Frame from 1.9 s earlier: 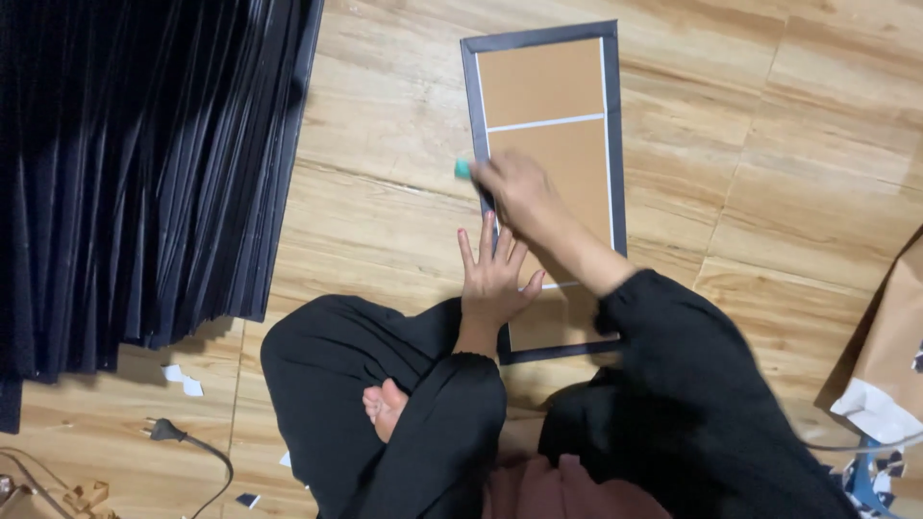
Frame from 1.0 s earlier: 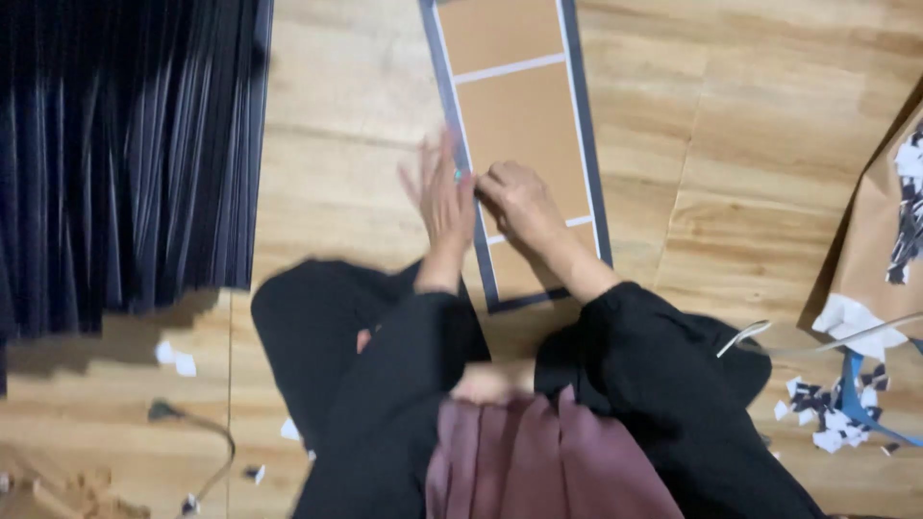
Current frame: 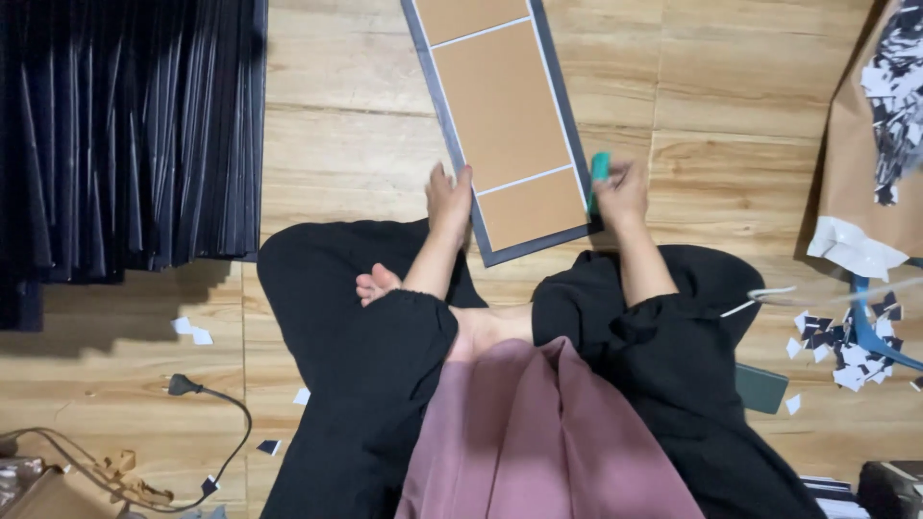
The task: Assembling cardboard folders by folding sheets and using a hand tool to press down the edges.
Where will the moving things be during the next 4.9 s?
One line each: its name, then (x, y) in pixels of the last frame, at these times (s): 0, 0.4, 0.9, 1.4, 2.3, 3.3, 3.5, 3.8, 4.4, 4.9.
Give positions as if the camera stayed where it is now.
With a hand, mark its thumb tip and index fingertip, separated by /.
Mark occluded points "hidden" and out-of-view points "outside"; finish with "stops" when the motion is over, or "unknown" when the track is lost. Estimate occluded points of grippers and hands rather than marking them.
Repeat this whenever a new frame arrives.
brown cardboard folder with dark border: (500, 105) (510, 91) (505, 94) (508, 90) (540, 69) (457, 136) (453, 132) (444, 132) (426, 118) (426, 117)
small green hand tool: (598, 180) (595, 171) (479, 232) (513, 236) (666, 189) (605, 183) (577, 194) (597, 122) (566, 131) (557, 87)
left hand: (468, 167)/(440, 166) (472, 167)/(461, 156) (466, 164)/(452, 153) (465, 161)/(453, 150) (495, 130)/(477, 101) (529, 176)/(517, 132) (525, 171)/(515, 125) (520, 167)/(506, 121) (508, 135)/(487, 92) (507, 136)/(485, 90)
right hand: (601, 184)/(615, 168) (595, 178)/(607, 159) (488, 243)/(483, 233) (516, 248)/(514, 228) (665, 189)/(707, 183) (596, 195)/(617, 169) (577, 207)/(581, 182) (592, 137)/(602, 106) (568, 146)/(567, 119) (555, 103)/(556, 74)

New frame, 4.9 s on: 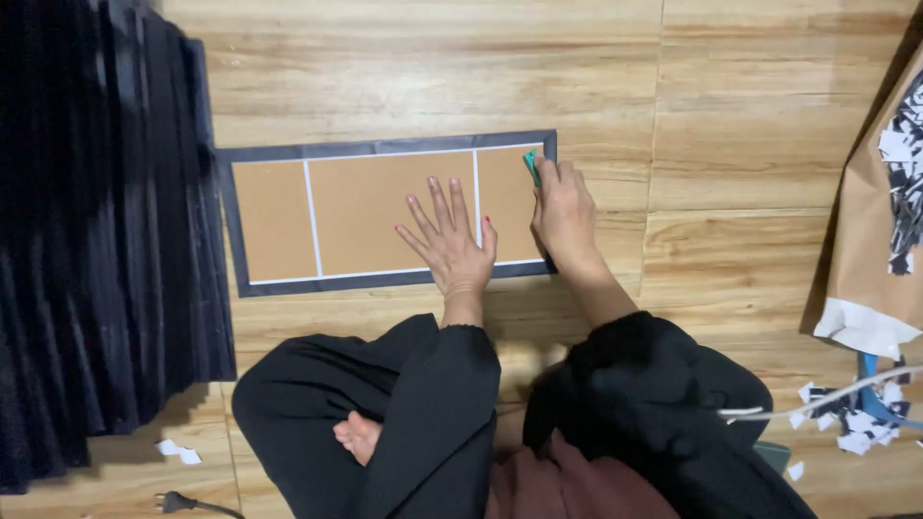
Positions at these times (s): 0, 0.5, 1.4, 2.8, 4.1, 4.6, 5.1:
brown cardboard folder with dark border: (392, 213) (398, 213) (396, 210) (391, 213) (454, 204) (440, 196) (431, 184)
small green hand tool: (535, 173) (547, 257) (548, 177) (538, 242) (665, 245) (661, 248) (516, 93)
left hand: (484, 222)/(455, 180) (485, 220)/(457, 179) (485, 219)/(456, 178) (481, 219)/(452, 179) (453, 258)/(395, 248) (501, 268)/(471, 227) (499, 272)/(478, 222)
right hand: (535, 189)/(533, 160) (548, 275)/(547, 248) (551, 193)/(551, 170) (556, 258)/(536, 239) (605, 245)/(616, 220) (636, 247)/(684, 231) (516, 117)/(517, 73)

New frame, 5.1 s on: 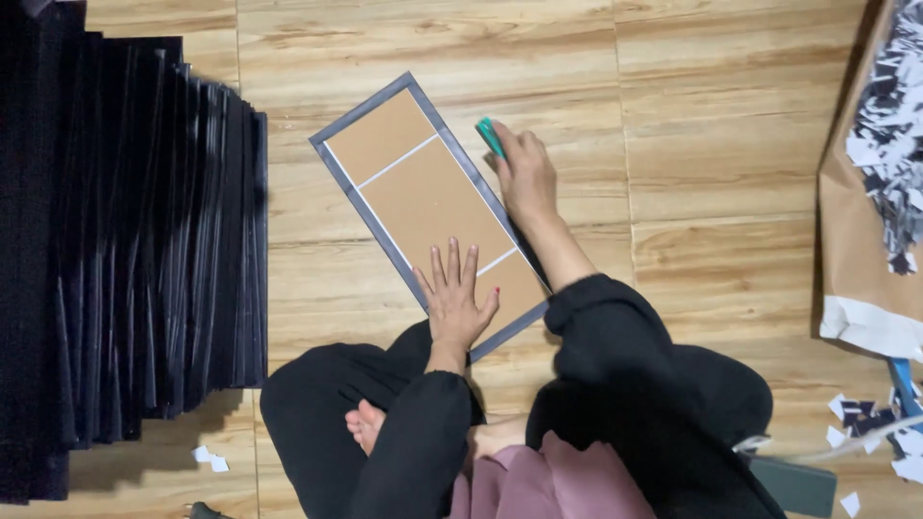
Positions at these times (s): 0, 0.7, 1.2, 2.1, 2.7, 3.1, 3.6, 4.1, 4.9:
small green hand tool: (493, 141) (477, 186) (452, 186) (443, 134) (473, 173) (514, 262) (545, 218) (567, 195) (488, 197)
right hand: (495, 159)/(492, 127) (491, 201)/(477, 182) (466, 195)/(455, 183) (449, 153)/(446, 134) (481, 189)/(481, 178) (529, 272)/(517, 251) (542, 234)/(550, 202) (563, 207)/(572, 179) (491, 218)/(479, 196)

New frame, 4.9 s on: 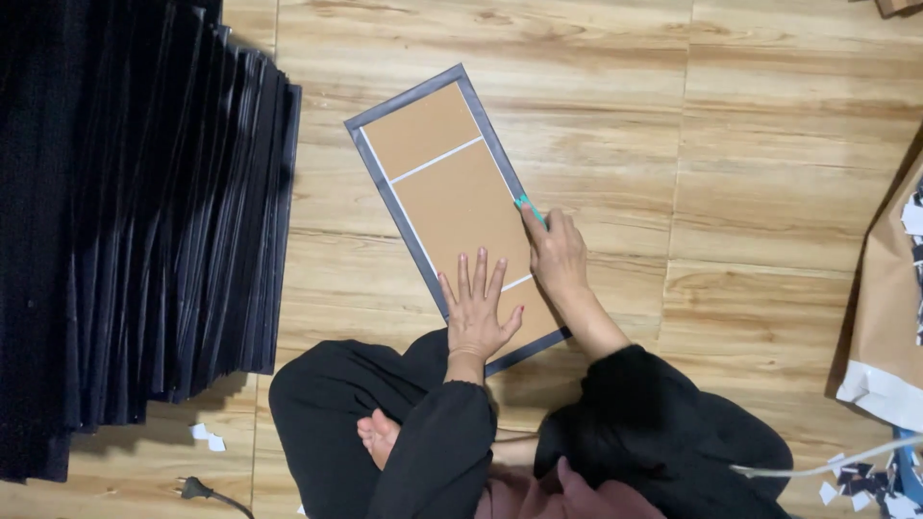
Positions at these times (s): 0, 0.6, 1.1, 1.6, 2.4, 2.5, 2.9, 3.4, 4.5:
small green hand tool: (532, 212) (522, 199) (536, 224) (499, 160) (502, 161) (516, 189) (540, 234) (509, 170) (566, 265)
right hand: (532, 234)/(522, 210) (521, 217)/(513, 196) (538, 245)/(530, 223) (500, 179)/(493, 161) (501, 182)/(496, 160) (516, 212)/(510, 187) (541, 255)/(533, 229) (507, 190)/(504, 172) (570, 285)/(560, 261)

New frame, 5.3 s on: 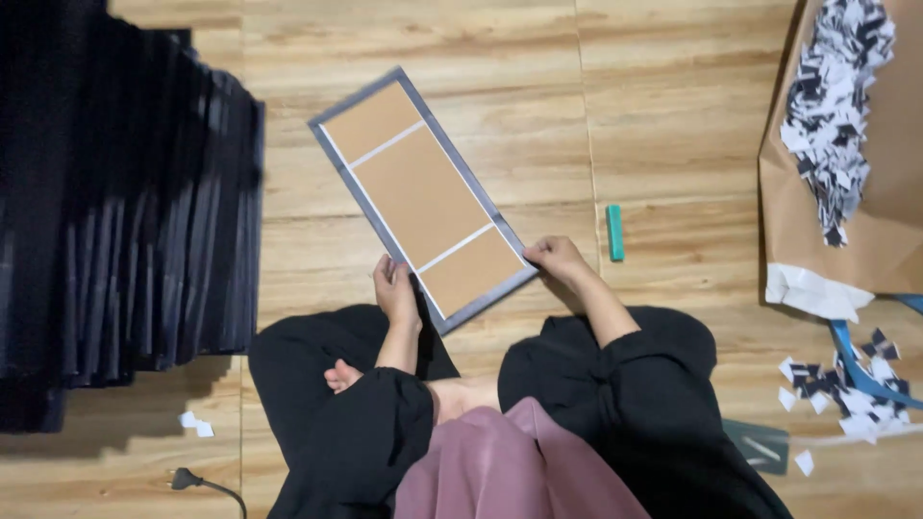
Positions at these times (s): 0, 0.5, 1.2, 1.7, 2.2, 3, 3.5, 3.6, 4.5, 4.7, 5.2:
brown cardboard folder with dark border: (423, 199) (454, 170) (461, 156) (464, 152) (463, 166) (427, 202) (473, 174) (488, 153) (456, 138) (452, 140) (447, 139)
small green hand tool: (614, 232) (614, 232) (614, 232) (608, 216) (561, 223) (577, 235) (616, 234) (611, 236) outside outside (570, 136)
left hand: (405, 266)/(383, 257) (402, 261)/(403, 249) (445, 264)/(436, 251) (515, 231)/(513, 192) (498, 240)/(486, 201) (476, 292)/(446, 252) (473, 270)/(451, 238) (490, 282)/(490, 265) (469, 254)/(471, 259) (471, 257)/(463, 255) (444, 254)/(436, 252)
right hand: (527, 252)/(533, 256) (543, 234)/(545, 228) (529, 257)/(535, 244) (571, 220)/(620, 209) (565, 238)/(565, 216) (553, 223)/(560, 222) (593, 217)/(604, 208) (592, 216)/(605, 207) outside outside (537, 149)/(559, 118)

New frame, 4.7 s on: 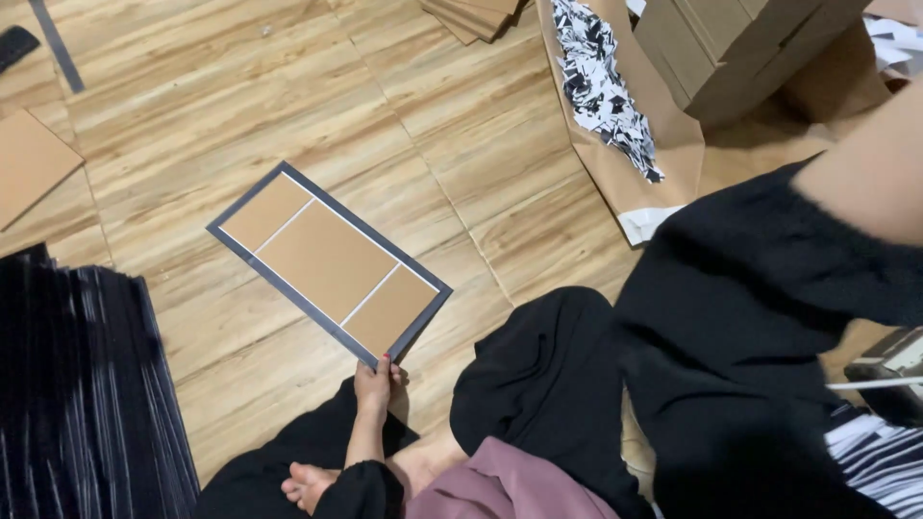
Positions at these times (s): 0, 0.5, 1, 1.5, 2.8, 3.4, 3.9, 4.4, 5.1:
small green hand tool: (626, 127) (399, 226) (430, 301) (431, 299) (484, 215) (383, 246) (336, 218) (409, 313) (326, 245)
left hand: (384, 358)/(379, 359) (358, 366)/(351, 368) (339, 369)/(321, 358) (347, 375)/(334, 371) (370, 358)/(343, 336) (370, 347)/(341, 321) (372, 343)/(344, 316) (363, 331)/(335, 308) (365, 340)/(336, 316)
right hand: (897, 7)/(865, 13) (383, 246)/(394, 215) (419, 316)/(432, 300) (422, 313)/(429, 293) (476, 224)/(495, 204) (386, 259)/(379, 236) (353, 227)/(341, 219) (415, 316)/(411, 315) (328, 252)/(329, 249)

